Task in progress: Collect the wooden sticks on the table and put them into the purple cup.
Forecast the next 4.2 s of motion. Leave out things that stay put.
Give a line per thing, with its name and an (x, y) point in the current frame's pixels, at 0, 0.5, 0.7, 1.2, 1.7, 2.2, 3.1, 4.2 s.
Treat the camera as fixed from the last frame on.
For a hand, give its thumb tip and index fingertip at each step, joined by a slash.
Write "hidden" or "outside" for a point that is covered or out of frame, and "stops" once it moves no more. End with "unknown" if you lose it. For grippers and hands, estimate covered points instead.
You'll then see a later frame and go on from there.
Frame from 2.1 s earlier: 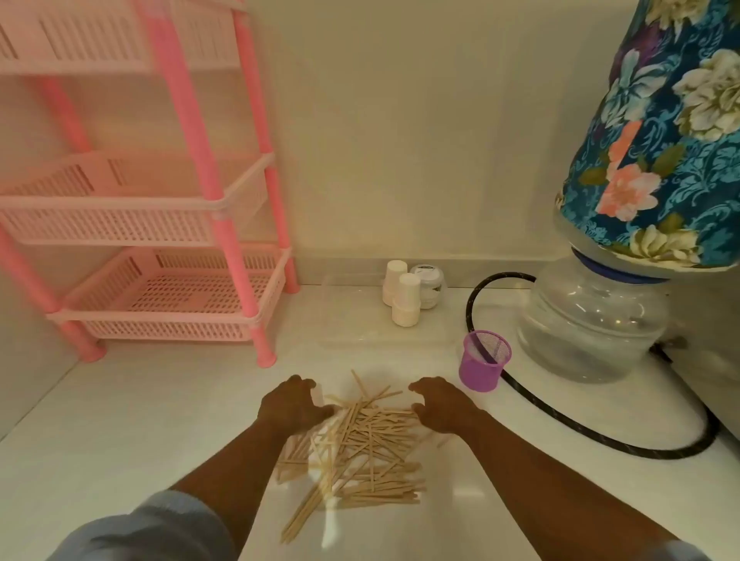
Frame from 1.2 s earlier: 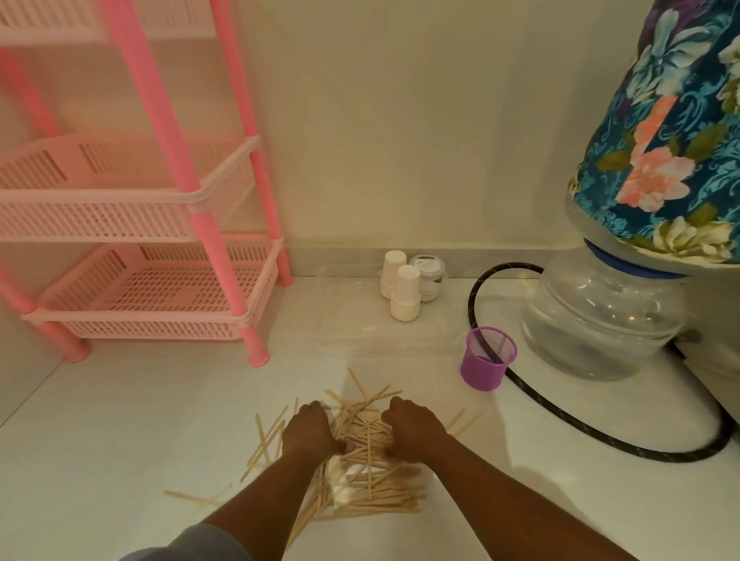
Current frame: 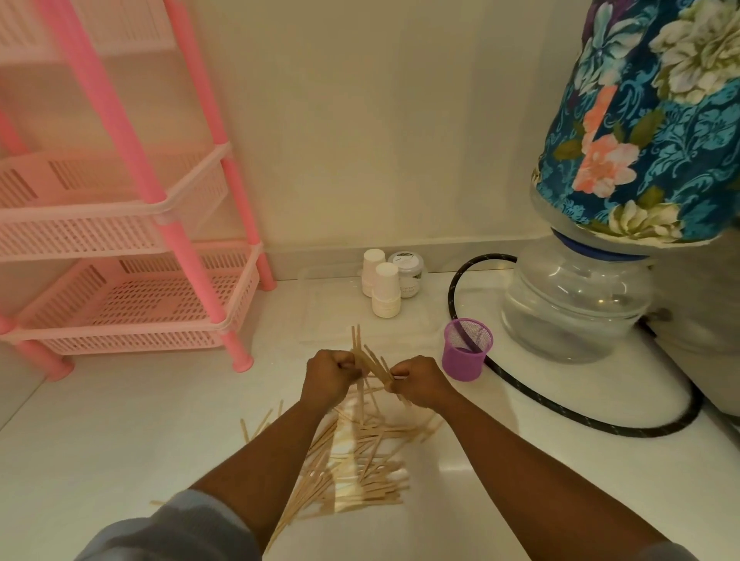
bunch of wooden sticks: (368, 364) (427, 331) (446, 320) (471, 296) (471, 311) (466, 339) stops
bunch of wooden sticks: hidden hidden hidden hidden hidden hidden (366, 429) (388, 423)
left hand: (364, 373)/(368, 367) (422, 325)/(429, 322) (445, 316)/(444, 312) (472, 295)/(473, 293) (467, 309)/(467, 307) (449, 310)/(446, 301) (375, 404)/(327, 384) (383, 443)/(380, 404)
right hand: (386, 388)/(386, 389) (429, 346)/(429, 345) (450, 324)/(447, 323) (473, 289)/(485, 273) (473, 312)/(477, 314) (479, 318)/(472, 310) (458, 422)/(434, 396) (412, 434)/(408, 404)

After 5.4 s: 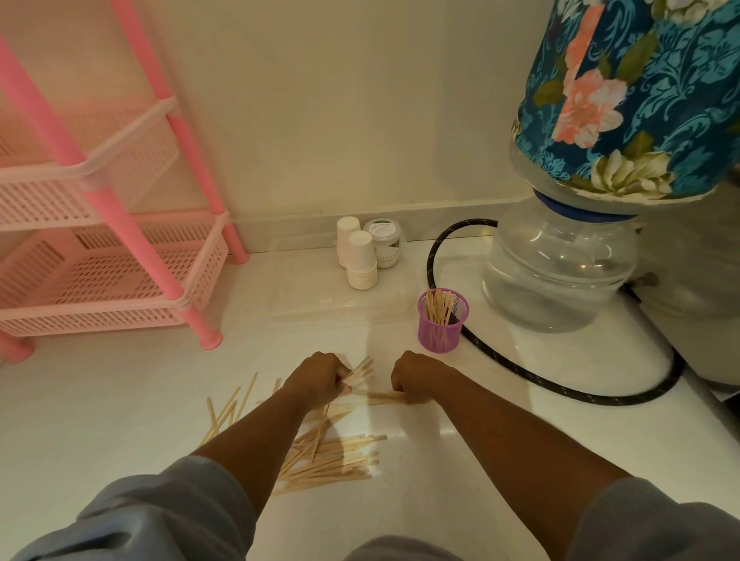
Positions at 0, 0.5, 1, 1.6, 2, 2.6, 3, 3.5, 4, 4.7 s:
bunch of wooden sticks: (361, 382) (367, 332) (384, 291) (425, 260) (441, 267) (444, 309) hidden hidden hidden hidden
bunch of wooden sticks: hidden hidden hidden hidden hidden hidden (374, 396) (374, 396) (372, 397) (353, 408)
left hand: (344, 385)/(343, 386) (357, 332)/(356, 322) (385, 280)/(383, 270) (430, 255)/(429, 246) (441, 262)/(446, 253) (429, 281)/(424, 264) (395, 300)/(389, 286) (362, 412)/(332, 352) (362, 413)/(373, 374) (340, 439)/(327, 360)
right hand: (408, 390)/(405, 390) (393, 362)/(394, 358) (394, 313)/(392, 312) (432, 268)/(426, 269) (437, 265)/(442, 273) (442, 285)/(443, 275) (394, 318)/(395, 300) (412, 407)/(396, 368) (404, 388)/(392, 392) (377, 409)/(372, 385)

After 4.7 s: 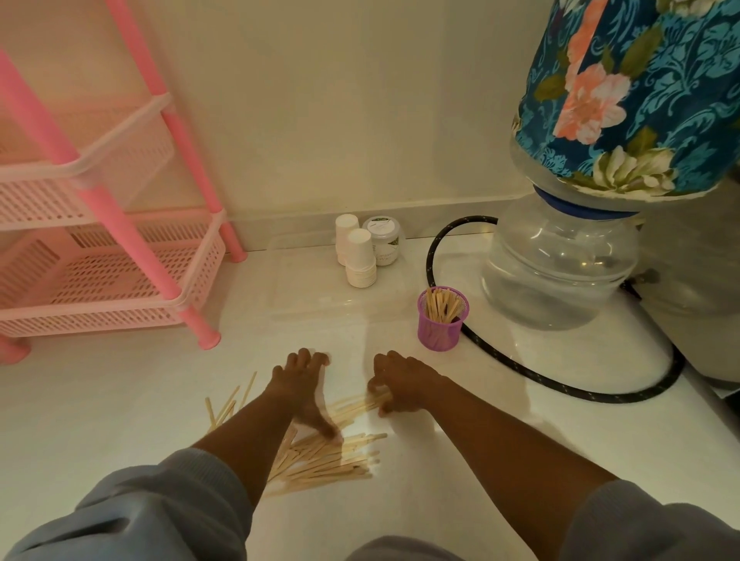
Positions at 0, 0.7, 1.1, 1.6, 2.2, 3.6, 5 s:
bunch of wooden sticks: (353, 407) (358, 383) (360, 382) (358, 379) (364, 339) (438, 276) (442, 306)
left hand: (340, 439)/(327, 359) (331, 402)/(339, 374) (345, 418)/(321, 369) (326, 403)/(330, 393) (349, 353)/(347, 351) (437, 278)/(441, 271) (368, 386)/(361, 345)
right hand: (377, 408)/(372, 384) (402, 384)/(403, 379) (401, 402)/(406, 374) (406, 398)/(409, 381) (389, 352)/(389, 350) (426, 280)/(437, 281) (404, 368)/(404, 354)

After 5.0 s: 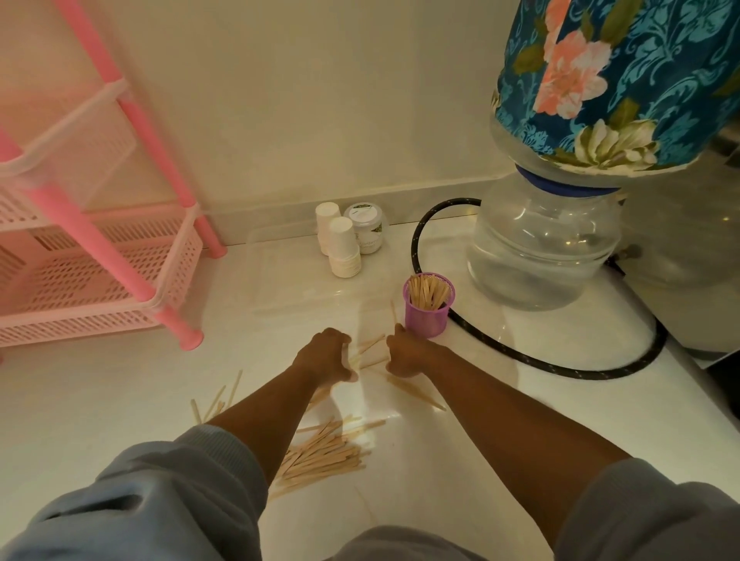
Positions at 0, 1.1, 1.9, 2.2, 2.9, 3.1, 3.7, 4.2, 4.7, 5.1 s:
bunch of wooden sticks: (368, 364) (359, 383) (359, 383) (359, 382) (355, 372) (359, 349) (368, 310) (396, 255) (427, 254) (428, 294)
left hand: (357, 378)/(348, 336) (320, 407)/(331, 369) (333, 394)/(334, 382) (331, 395)/(336, 373) (327, 381)/(333, 374) (327, 362)/(340, 365) (359, 325)/(364, 324) (385, 272)/(394, 270) (416, 271)/(425, 267) (408, 284)/(421, 276)
right hand: (392, 357)/(392, 343) (403, 407)/(393, 362) (397, 390)/(403, 374) (406, 396)/(412, 378) (395, 387)/(407, 377) (386, 365)/(392, 364) (374, 307)/(370, 300) (400, 253)/(395, 248) (426, 253)/(425, 246) (430, 279)/(430, 269)

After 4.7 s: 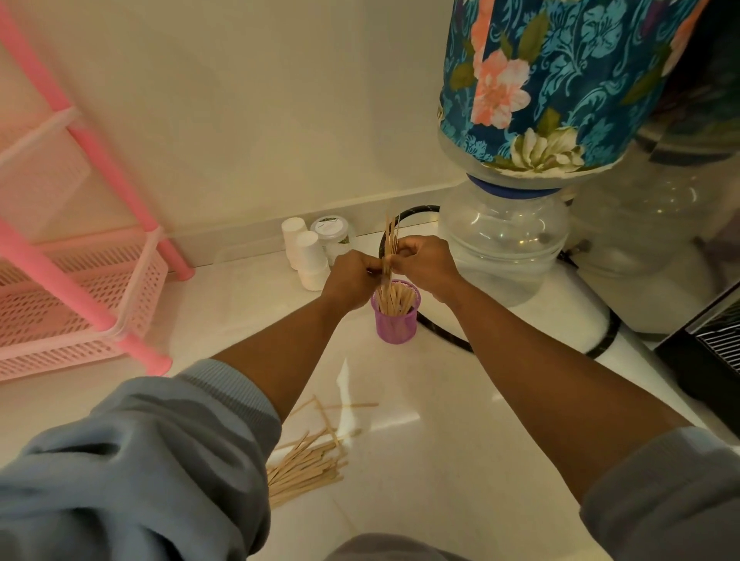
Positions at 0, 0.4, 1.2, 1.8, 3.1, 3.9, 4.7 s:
bunch of wooden sticks: (388, 261) (393, 300) (394, 302) hidden hidden hidden hidden
bunch of wooden sticks: (303, 468) (303, 468) (303, 468) (306, 467) (294, 440) (293, 432) (296, 421)
left hand: (380, 279)/(389, 274) (374, 292)/(386, 283) (338, 404)/(333, 379) (305, 470)/(265, 409) (279, 475)/(271, 435) (267, 455)/(276, 434) (274, 426)/(282, 413)
right hand: (387, 261)/(386, 254) (394, 285)/(395, 276) (345, 390)/(350, 353) (355, 526)/(340, 403) (315, 450)/(322, 420) (319, 411)/(318, 406) (316, 405)/(317, 405)

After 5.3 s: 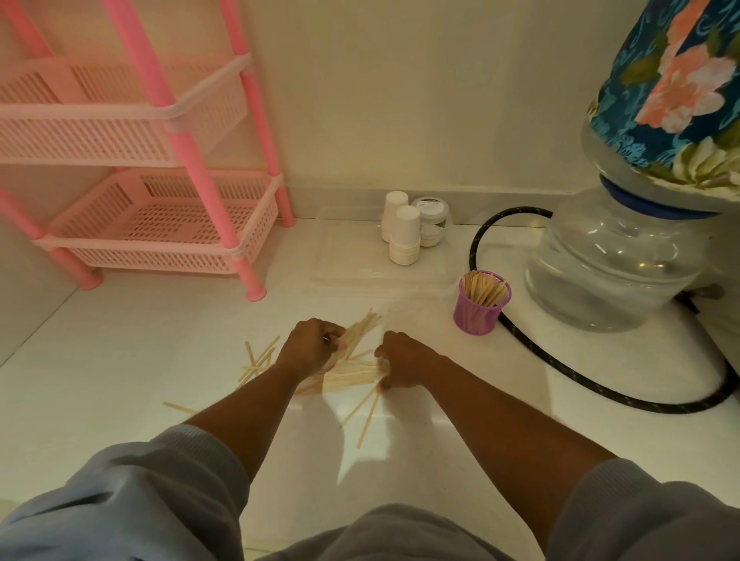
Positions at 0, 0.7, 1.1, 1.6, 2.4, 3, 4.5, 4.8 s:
bunch of wooden sticks: (353, 341) (346, 320) (371, 312) (400, 298) (457, 256) (494, 264) (481, 293) hidden
left hand: (339, 345)/(345, 336) (347, 323)/(353, 315) (365, 312)/(372, 310) (390, 292)/(393, 291) (454, 256)/(465, 255) (490, 263)/(503, 260) (457, 254)/(462, 248) (430, 265)/(440, 261)
right hand: (377, 385)/(377, 349) (398, 361)/(391, 358) (423, 339)/(411, 335) (419, 320)/(416, 313) (455, 275)/(452, 272) (484, 266)/(488, 271) (477, 253)/(473, 252) (437, 267)/(435, 269)

